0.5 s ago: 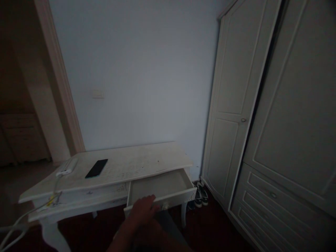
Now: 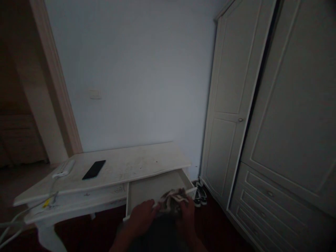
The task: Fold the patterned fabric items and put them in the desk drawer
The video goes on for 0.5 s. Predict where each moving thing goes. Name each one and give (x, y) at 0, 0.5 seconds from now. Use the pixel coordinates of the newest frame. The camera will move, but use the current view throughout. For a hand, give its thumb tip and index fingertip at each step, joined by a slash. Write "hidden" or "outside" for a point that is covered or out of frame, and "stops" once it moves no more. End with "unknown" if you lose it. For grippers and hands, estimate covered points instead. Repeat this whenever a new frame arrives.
brown patterned cloth: (171, 201) (158, 206)
left hand: (154, 208)/(156, 204) (146, 217)/(150, 216)
right hand: (176, 211)/(175, 200) (162, 216)/(160, 199)

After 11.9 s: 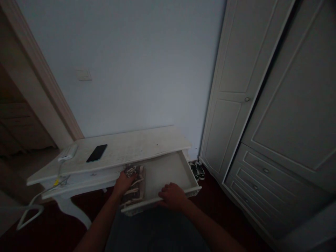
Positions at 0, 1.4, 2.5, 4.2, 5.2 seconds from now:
brown patterned cloth: hidden (151, 171) (180, 172) (177, 173) (177, 173)
right hand: (155, 207)/(162, 199) (172, 208)/(177, 200) (175, 197)/(181, 202) (179, 198)/(183, 205) (179, 197)/(183, 204)

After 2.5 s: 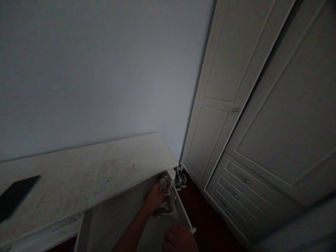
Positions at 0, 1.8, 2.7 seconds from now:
left hand: (166, 187)/(166, 181) (169, 199)/(167, 196) (155, 177)/(152, 176)

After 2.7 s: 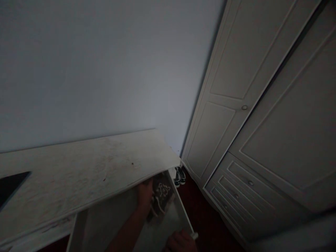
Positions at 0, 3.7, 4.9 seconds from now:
brown patterned cloth: (159, 196) (146, 226) (151, 199)
white desk drawer: (132, 220) (132, 229) hidden
left hand: (155, 175)/(152, 173) outside unknown
right hand: (163, 241)/(169, 251) outside/(148, 223) (154, 212)/(145, 193)

